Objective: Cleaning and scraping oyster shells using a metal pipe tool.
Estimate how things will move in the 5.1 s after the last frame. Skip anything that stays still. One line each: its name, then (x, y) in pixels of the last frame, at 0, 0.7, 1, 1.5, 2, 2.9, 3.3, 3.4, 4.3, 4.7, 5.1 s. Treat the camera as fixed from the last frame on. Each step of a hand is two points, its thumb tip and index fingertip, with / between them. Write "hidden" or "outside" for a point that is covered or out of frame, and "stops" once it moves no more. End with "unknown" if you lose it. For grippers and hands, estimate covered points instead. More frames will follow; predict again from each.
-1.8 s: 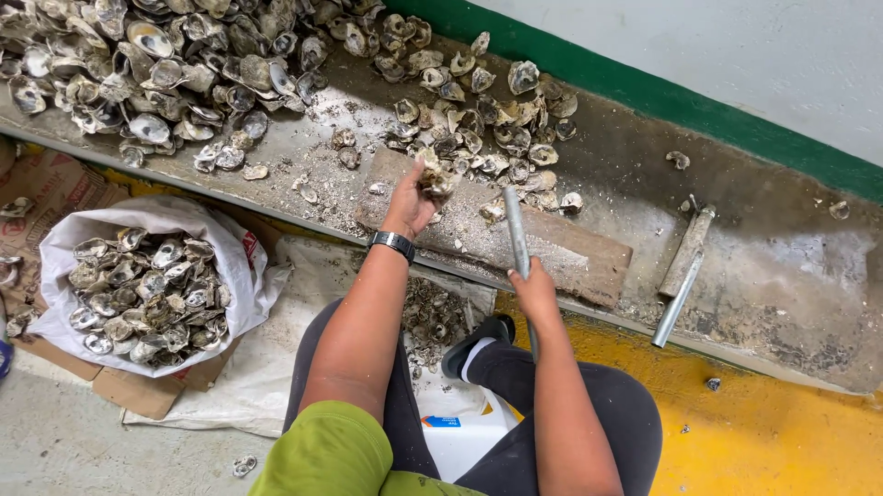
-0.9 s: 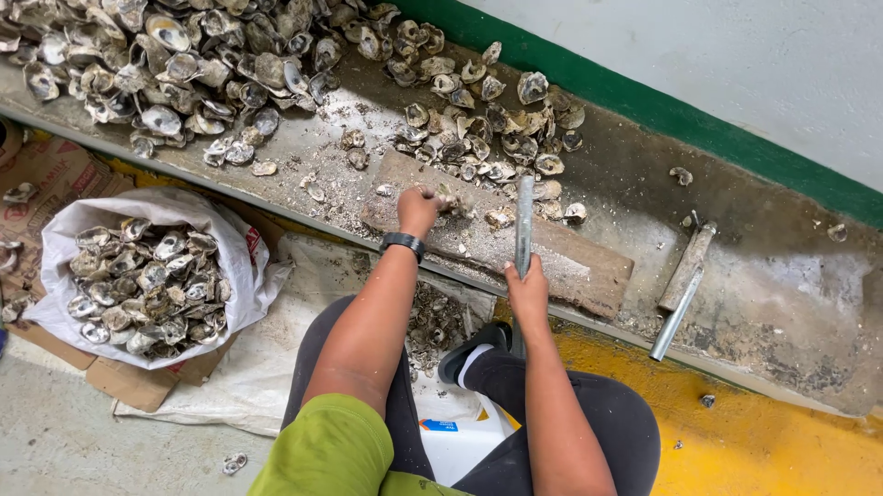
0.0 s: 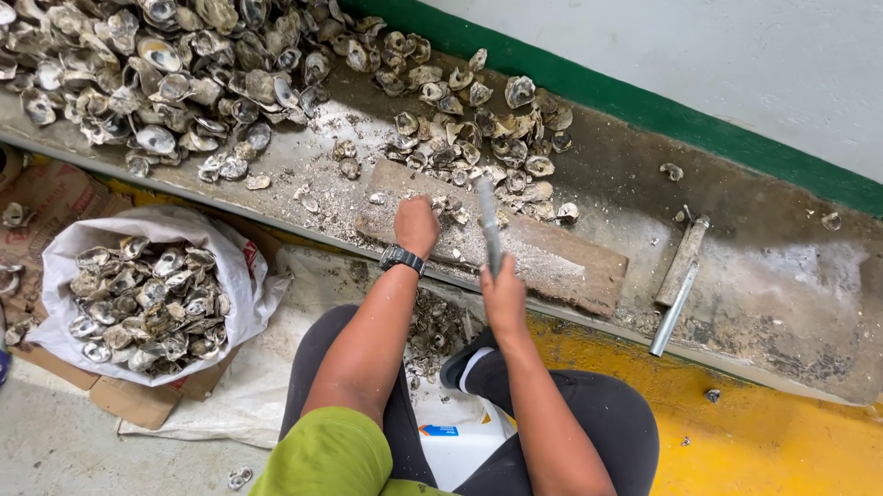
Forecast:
metal pipe tool with spike: (495, 259) (502, 258) (482, 278) (517, 252) (533, 280) (506, 262) (479, 267) (473, 275) (474, 286) (488, 262) (538, 255)
large clustered oyster shell: (443, 205) (443, 203) (436, 206) (434, 207) (437, 205) (431, 205) (434, 209) (431, 211) (434, 210) (427, 201) (421, 198)
left hand: (428, 210)/(430, 208) (427, 209)/(431, 205) (423, 202)/(423, 200) (430, 207)/(420, 211) (429, 210)/(422, 210) (405, 208)/(408, 202) (417, 210)/(407, 211) (415, 208)/(404, 210) (424, 211)/(409, 205) (417, 201)/(406, 200) (421, 192)/(415, 189)
right hand: (483, 267)/(491, 268) (484, 258)/(494, 253) (473, 280)/(486, 269) (493, 257)/(501, 256) (504, 271)/(508, 269) (490, 266)/(499, 266) (470, 275)/(482, 273) (467, 282)/(480, 276) (460, 286)/(466, 283) (475, 271)/(478, 266) (516, 253)/(524, 251)

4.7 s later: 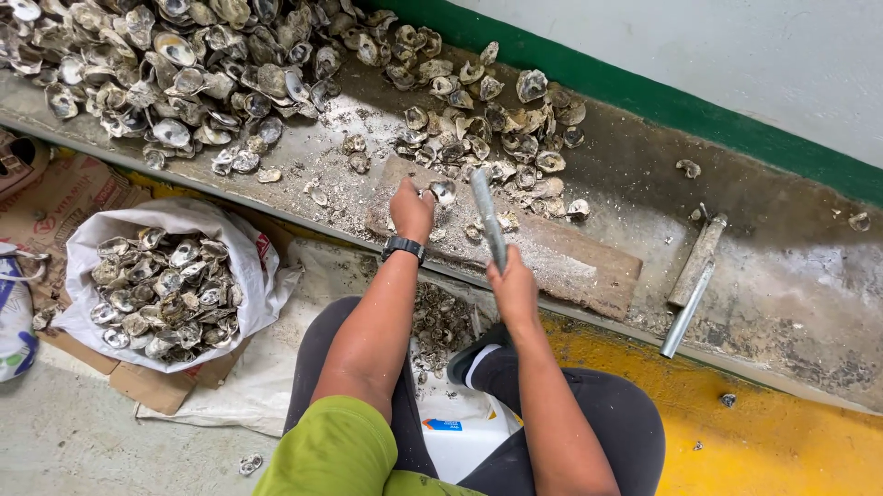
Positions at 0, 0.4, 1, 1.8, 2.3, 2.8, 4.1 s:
metal pipe tool with spike: (499, 255) (551, 249) (569, 246) (599, 253) (546, 250) (510, 261) (488, 271)
large clustered oyster shell: (440, 193) (434, 190) (202, 256) hidden hidden hidden hidden
left hand: (430, 193)/(419, 191) (434, 183)/(428, 181) (189, 253)/(166, 268) (514, 217)/(519, 211) (449, 203)/(450, 191) (438, 194)/(440, 190) (437, 213)/(433, 215)
right hand: (486, 264)/(489, 259) (529, 247)/(537, 245) (547, 243)/(552, 242) (579, 250)/(586, 249) (530, 252)/(536, 248) (499, 267)/(508, 264) (485, 275)/(496, 270)

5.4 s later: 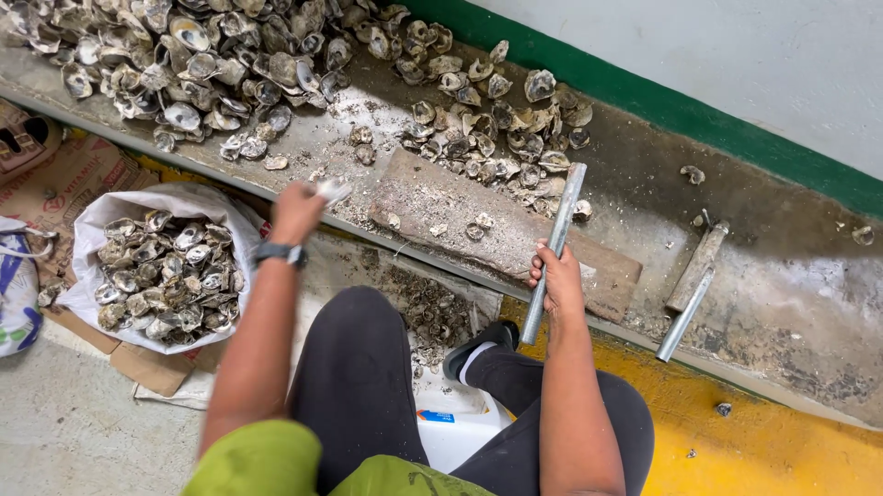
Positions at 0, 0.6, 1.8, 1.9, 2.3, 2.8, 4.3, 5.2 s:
metal pipe tool with spike: (553, 254) (567, 251) (584, 247) (585, 245) (584, 247) (553, 244) (579, 255) (504, 260)
small gray oyster shell: hidden hidden hidden hidden (531, 174) (469, 205) (461, 164) (452, 204)
left hand: (322, 201)/(322, 201) (385, 221)/(365, 194) (489, 180)/(497, 175) (507, 165)/(517, 156) (524, 164)/(536, 167) (466, 202)/(467, 199) (448, 146)/(456, 151) (452, 213)/(447, 187)
right hand: (539, 247)/(541, 243) (553, 244)/(555, 240) (571, 237)/(573, 234) (573, 235)/(576, 232) (573, 236)/(576, 232) (536, 239)/(539, 234) (564, 245)/(570, 244) (493, 265)/(502, 260)

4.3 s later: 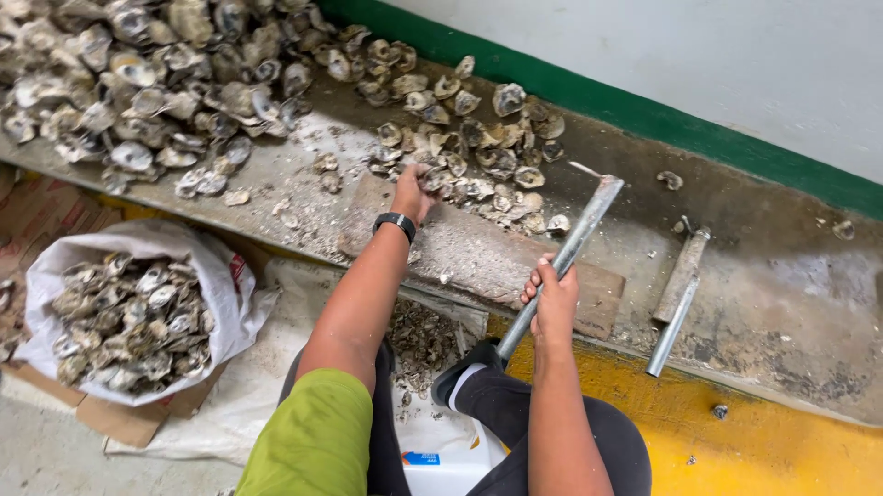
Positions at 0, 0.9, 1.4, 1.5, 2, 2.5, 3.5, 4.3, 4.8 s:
metal pipe tool with spike: (557, 269) (483, 276) (472, 287) (476, 281) (477, 291) (523, 281) (535, 269) (519, 281) (504, 276)
small gray oyster shell: (433, 179) (426, 223) (430, 225) (430, 227) (428, 226) (286, 260) hidden hidden hidden
left hand: (418, 162)/(428, 167) (427, 231)/(420, 206) (425, 233)/(422, 217) (427, 235)/(421, 216) (422, 232)/(423, 213) (301, 260)/(289, 269) (459, 152)/(460, 148) (417, 202)/(428, 200) (431, 210)/(429, 207)
right hand: (541, 260)/(547, 258) (472, 283)/(481, 277) (464, 295)/(477, 282) (466, 288)/(479, 281) (463, 286)/(469, 284) (508, 272)/(513, 271) (521, 261)/(524, 258) (506, 276)/(509, 270) (489, 274)/(495, 276)

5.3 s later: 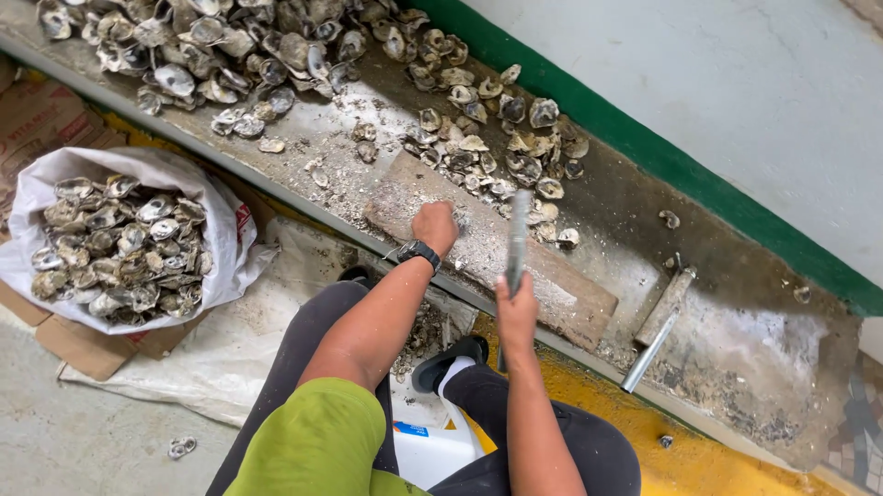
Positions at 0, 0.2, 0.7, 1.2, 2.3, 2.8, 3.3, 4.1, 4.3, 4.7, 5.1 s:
metal pipe tool with spike: (513, 280) (488, 283) (491, 284) (523, 277) (487, 295) (510, 279) (530, 297) (526, 293) (498, 283) (496, 285) (532, 289)
right hand: (496, 280)/(502, 288) (483, 281)/(494, 276) (483, 285)/(498, 278) (500, 278)/(511, 277) (488, 289)/(499, 289) (495, 279)/(507, 276) (505, 282)/(513, 279) (502, 279)/(510, 276) (485, 286)/(503, 284) (485, 293)/(501, 287) (517, 282)/(523, 286)

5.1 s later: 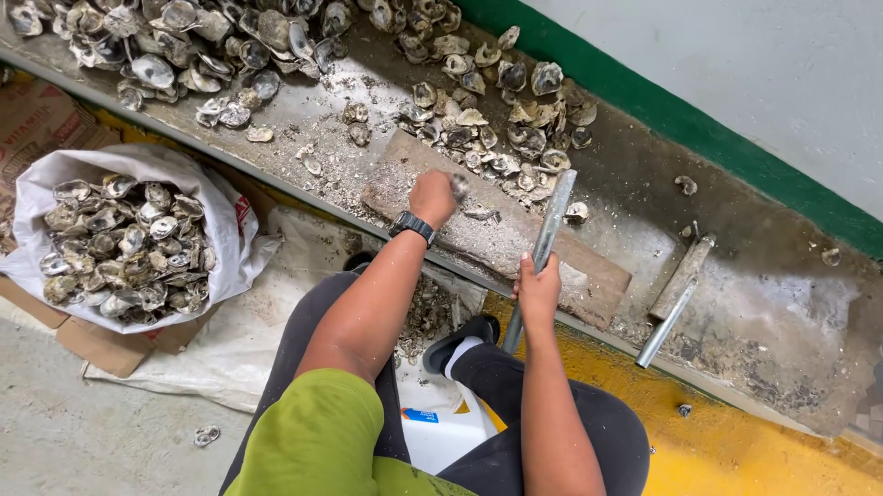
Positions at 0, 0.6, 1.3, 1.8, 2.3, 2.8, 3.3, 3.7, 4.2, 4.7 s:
metal pipe tool with spike: (538, 262) (508, 258) (546, 269) (489, 278) (500, 264) (530, 257) (530, 262) (527, 288) (514, 278) (512, 281)
rough gray-brown oyster shell: (457, 187) (453, 190) (455, 193) (455, 191) (472, 174) (460, 166) (463, 153) (448, 151) (423, 142) hidden
thin oyster shell fragment: (480, 214) (480, 214) (480, 214) (480, 214) (480, 214) (480, 214) (480, 214) (474, 227) (465, 239) (465, 239)
left hand: (447, 193)/(451, 185) (442, 193)/(442, 177) (442, 187)/(436, 187) (449, 192)/(436, 182) (468, 180)/(459, 178) (461, 175)/(457, 159) (455, 162)/(464, 150) (448, 161)/(449, 148) (419, 148)/(418, 136) (125, 253)/(105, 240)
right hand: (522, 255)/(529, 259) (494, 258)/(505, 258) (518, 262)/(523, 257) (475, 270)/(483, 272) (486, 264)/(497, 264) (518, 249)/(517, 252) (513, 268)/(515, 265) (516, 274)/(514, 289) (503, 262)/(501, 275) (501, 268)/(506, 275)

